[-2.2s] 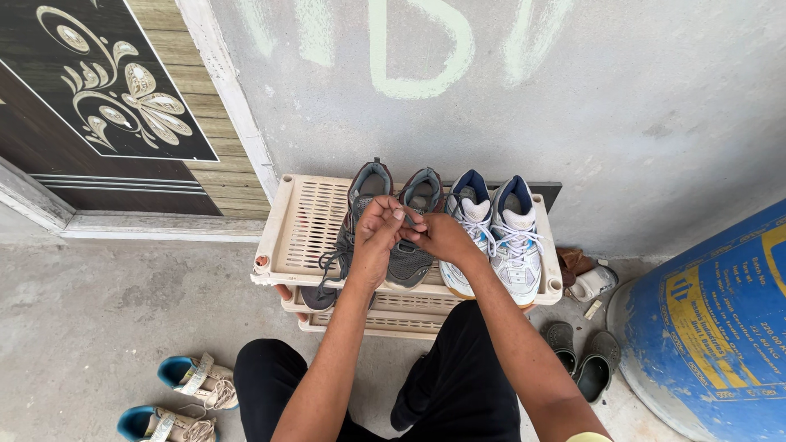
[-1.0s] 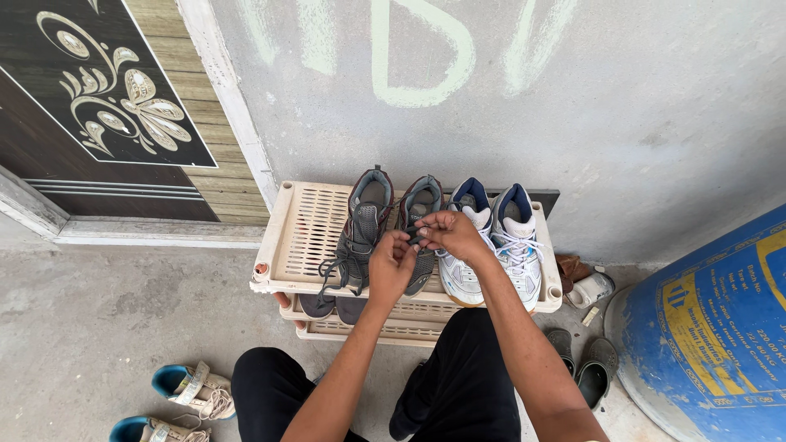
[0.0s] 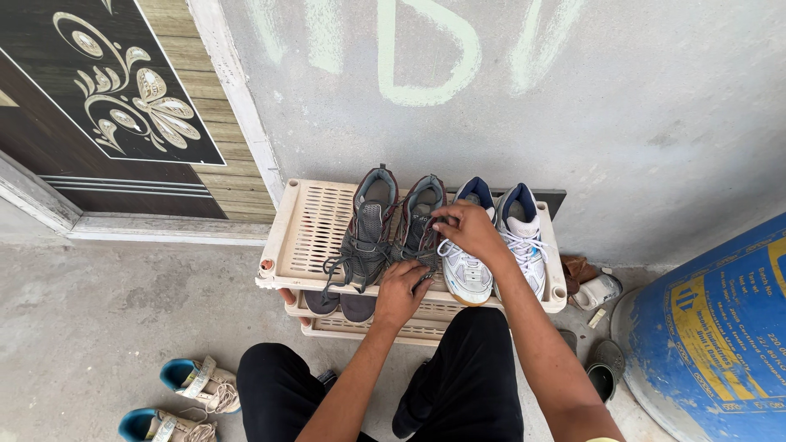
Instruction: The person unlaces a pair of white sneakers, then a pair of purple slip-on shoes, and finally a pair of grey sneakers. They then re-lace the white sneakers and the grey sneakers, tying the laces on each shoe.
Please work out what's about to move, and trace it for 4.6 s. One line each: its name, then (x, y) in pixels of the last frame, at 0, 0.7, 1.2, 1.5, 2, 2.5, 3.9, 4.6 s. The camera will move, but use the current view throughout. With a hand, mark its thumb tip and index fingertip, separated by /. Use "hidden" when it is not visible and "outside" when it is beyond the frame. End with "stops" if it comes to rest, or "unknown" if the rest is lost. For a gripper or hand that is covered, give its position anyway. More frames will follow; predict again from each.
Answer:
dark grey shoelace: (430, 233) (419, 251) (419, 240) (421, 231) (422, 235) (420, 245) (413, 246) (420, 239)
right hand: (438, 224)/(435, 209) (418, 248)/(426, 238) (413, 224)/(423, 225) (418, 208)/(426, 208) (428, 226)/(431, 216) (430, 237)/(429, 238) (413, 246)/(415, 243) (425, 241)/(423, 233)

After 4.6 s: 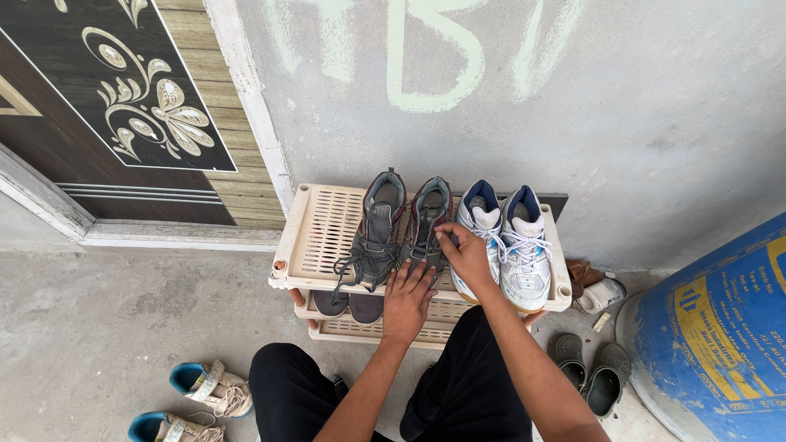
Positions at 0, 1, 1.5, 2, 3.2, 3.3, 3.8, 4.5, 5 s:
dark grey shoelace: (429, 241) (520, 246) (426, 245) (426, 235) (476, 245) (492, 260) (495, 266) (442, 238) (436, 224)
right hand: (433, 242)/(431, 235) (574, 222)/(568, 207) (434, 228)/(435, 217) (429, 212)/(425, 219) (510, 219)/(500, 202) (531, 215)/(523, 194) (512, 223)/(509, 215) (444, 222)/(440, 214) (449, 196)/(454, 187)

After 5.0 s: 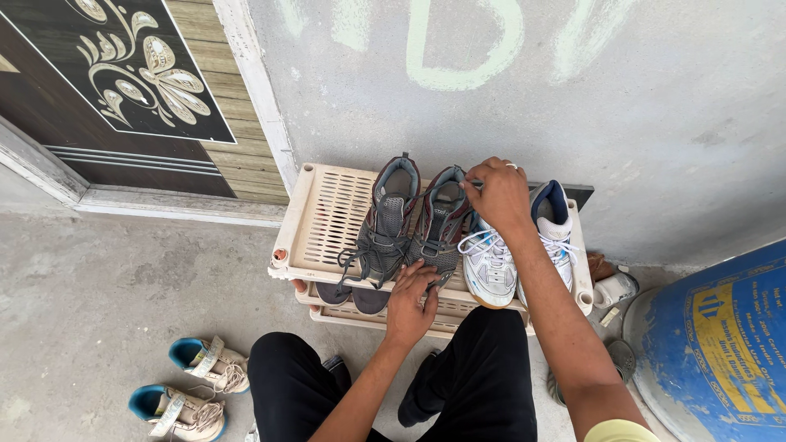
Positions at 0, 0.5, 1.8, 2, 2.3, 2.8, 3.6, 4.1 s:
dark grey shoelace: (450, 217) (456, 214) (359, 299) (321, 281) (349, 281) (406, 285) (417, 259) (417, 264)
left hand: (432, 288)/(437, 276) (433, 289)/(436, 278) (353, 279)/(361, 238) (315, 275)/(311, 224) (315, 252)/(316, 208) (378, 254)/(374, 224) (411, 262)/(415, 258) (409, 252)/(407, 249)
right hand: (466, 188)/(472, 178) (475, 179)/(479, 173) (434, 253)/(437, 241) (438, 266)/(440, 249) (424, 290)/(423, 268) (470, 317)/(454, 329) (415, 279)/(425, 255) (426, 261)/(427, 254)

